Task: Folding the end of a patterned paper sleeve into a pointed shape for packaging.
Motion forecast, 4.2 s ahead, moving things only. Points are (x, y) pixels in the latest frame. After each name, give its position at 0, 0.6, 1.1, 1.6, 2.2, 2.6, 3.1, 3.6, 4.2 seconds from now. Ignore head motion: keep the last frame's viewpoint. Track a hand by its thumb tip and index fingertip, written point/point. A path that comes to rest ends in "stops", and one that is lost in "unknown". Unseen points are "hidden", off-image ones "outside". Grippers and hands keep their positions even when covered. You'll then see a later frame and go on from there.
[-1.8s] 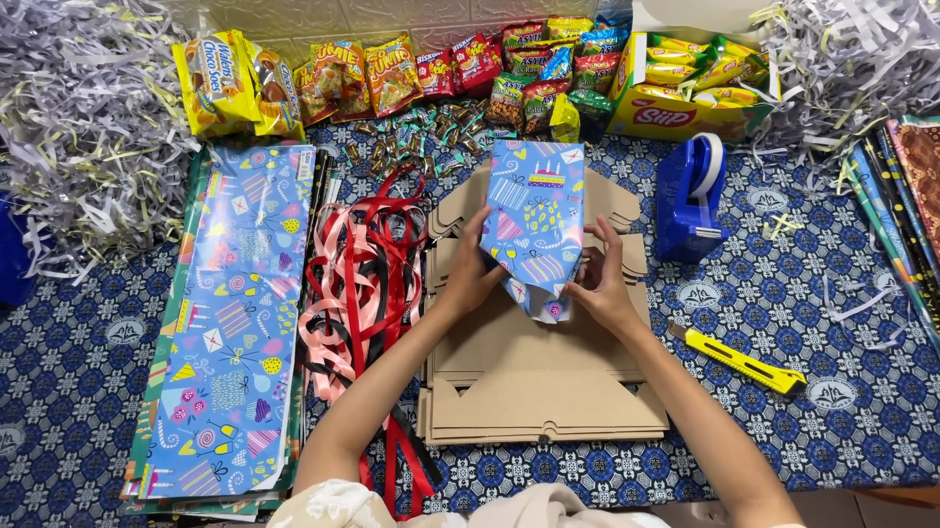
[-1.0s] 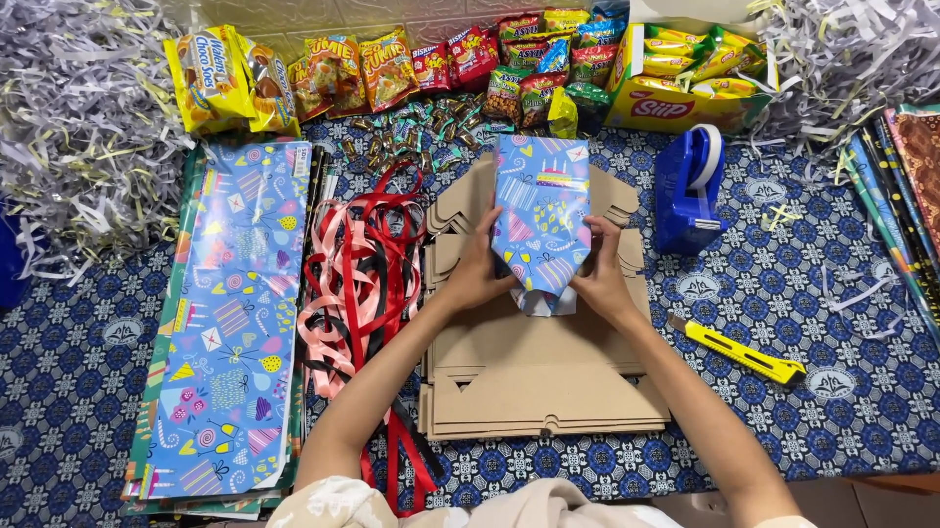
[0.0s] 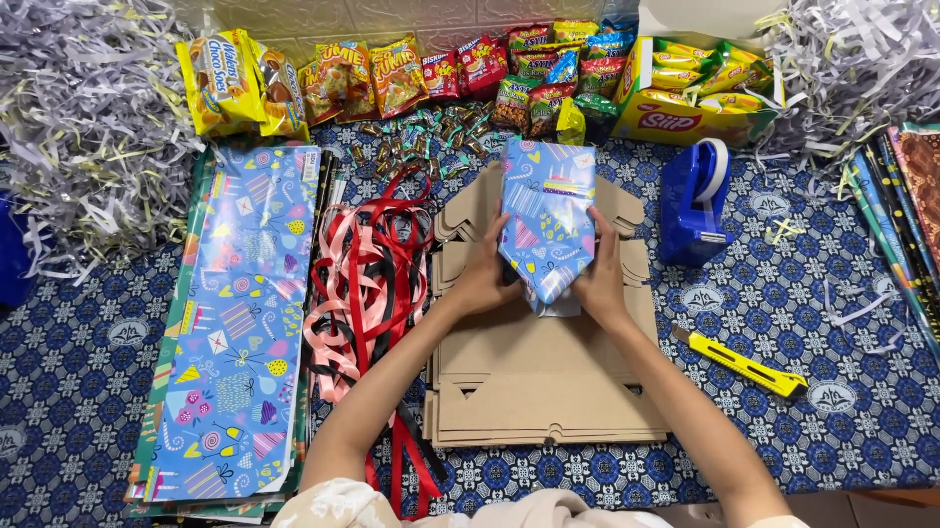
left hand: (528, 282)/(509, 211) (531, 285)/(504, 215) (511, 339)/(495, 294) (518, 329)/(535, 294) (521, 332)/(542, 300) (522, 333)/(546, 301) (529, 330)/(538, 303) (527, 332)/(533, 306) (535, 334)/(531, 306)
right hand: (558, 263)/(590, 206) (556, 264)/(591, 206) (554, 267)/(587, 207) (561, 257)/(605, 234) (586, 274)/(601, 253) (571, 303)/(559, 307) (571, 315)/(551, 308) (563, 321)/(545, 314) (552, 325)/(542, 317)

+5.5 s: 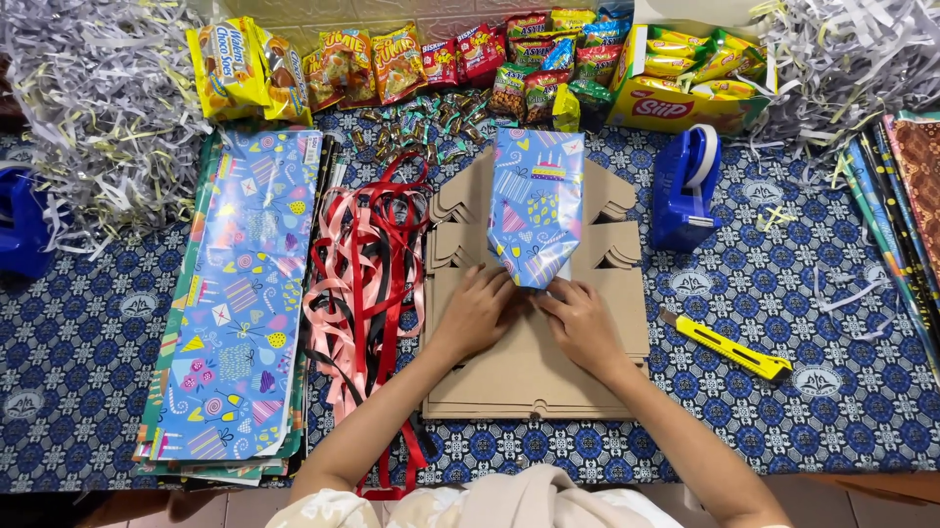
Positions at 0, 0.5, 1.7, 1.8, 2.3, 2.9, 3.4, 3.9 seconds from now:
left hand: (521, 311)/(514, 285) (521, 306)/(525, 291) stops
right hand: (549, 312)/(532, 303) (585, 290)/(565, 280) (564, 292)/(554, 293) (564, 291)/(561, 283) (570, 293)/(561, 285) (563, 295)/(561, 282) (583, 286)/(562, 287) (571, 286)/(564, 280)

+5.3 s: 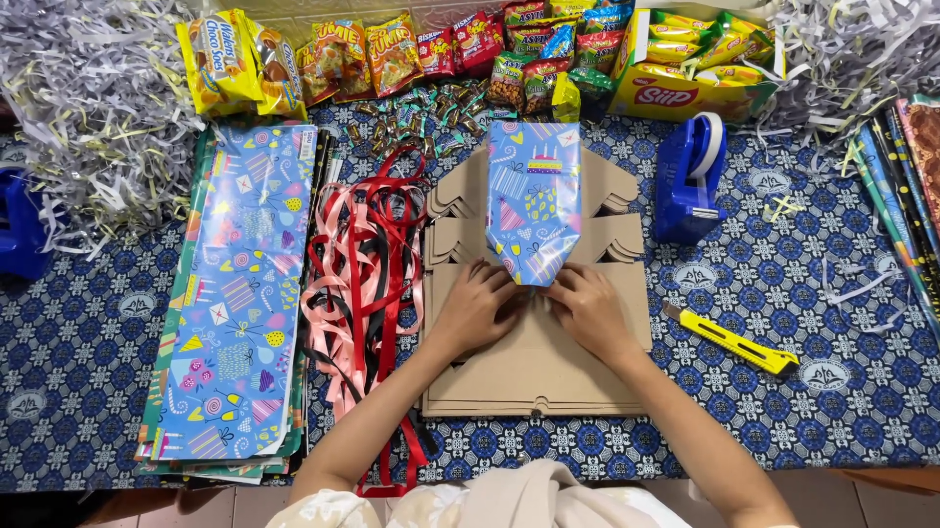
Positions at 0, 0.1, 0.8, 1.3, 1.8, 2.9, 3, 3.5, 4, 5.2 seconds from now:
left hand: (519, 314)/(519, 289) (519, 313)/(523, 292) (519, 309)/(529, 290) (523, 315)/(516, 285) (518, 311)/(514, 283) (507, 241)/(519, 218) (506, 239)/(524, 221) (511, 262)/(527, 234) (511, 252)/(522, 234) (513, 249)/(528, 239)
right hand: (551, 293)/(545, 292) (547, 297)/(542, 297) (553, 303)/(535, 298) (564, 310)/(536, 286) (555, 306)/(544, 283) (546, 292)/(544, 287) (544, 294)/(540, 287) (558, 266)/(557, 244) (557, 254)/(550, 227) (559, 226)/(550, 234)

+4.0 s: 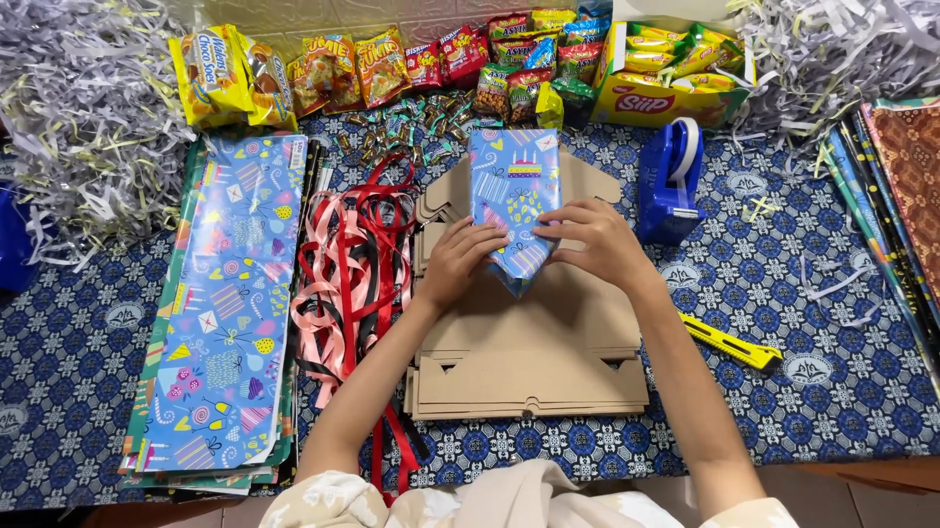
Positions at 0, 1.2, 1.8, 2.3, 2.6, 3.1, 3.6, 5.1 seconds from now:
left hand: (499, 256)/(509, 238) (501, 254)/(515, 243) (473, 245)/(474, 224) (474, 243)/(477, 242) (492, 252)/(491, 243) (521, 281)/(522, 261) (511, 259)/(516, 252) (510, 268)/(522, 266)
right hand: (543, 257)/(536, 230) (545, 230)/(536, 237) (544, 232)/(539, 228) (554, 229)/(551, 228) (547, 232)/(548, 226) (533, 248)/(525, 246) (526, 249)/(531, 234) (528, 272)/(533, 270)

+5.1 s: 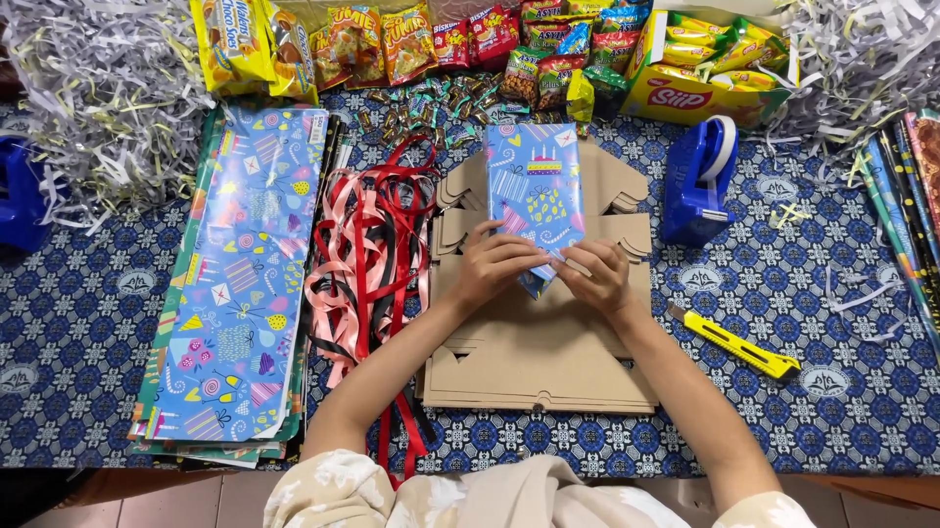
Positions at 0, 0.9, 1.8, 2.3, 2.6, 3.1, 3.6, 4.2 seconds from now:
left hand: (533, 260)/(546, 258) (500, 240)/(510, 237) (532, 252)/(544, 249) (533, 250)/(542, 250) (530, 257)/(540, 252) (527, 255)/(539, 258) (528, 247)/(542, 246) (529, 252)/(544, 247)
right hand: (552, 265)/(556, 263) (548, 276)/(546, 272) (541, 274)/(543, 268) (575, 239)/(578, 235) (576, 237)/(574, 241) (562, 260)/(564, 265) (554, 277)/(563, 274) (527, 289)/(544, 277)

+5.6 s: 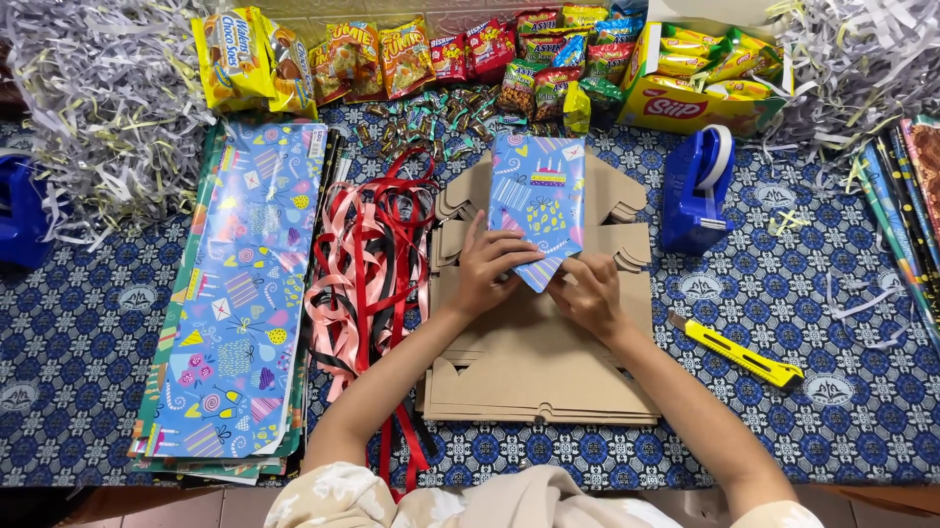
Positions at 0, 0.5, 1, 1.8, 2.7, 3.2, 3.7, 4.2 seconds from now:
box wrapped in blue patterned paper: (538, 205) (551, 213) (560, 215) (553, 214) (551, 209) (552, 210) (549, 211) (552, 222)
left hand: (531, 263)/(543, 256) (545, 273)/(514, 206) (538, 267)/(530, 228) (534, 270)/(542, 272) (530, 263)/(532, 259) (529, 262)/(527, 259) (528, 264)/(524, 265) (525, 290)/(545, 266)
right hand: (543, 276)/(555, 281) (560, 263)/(566, 272) (565, 255)/(600, 252) (571, 249)/(575, 248) (557, 274)/(547, 274) (547, 286)/(542, 275) (550, 287)/(546, 273) (554, 288)/(551, 280)

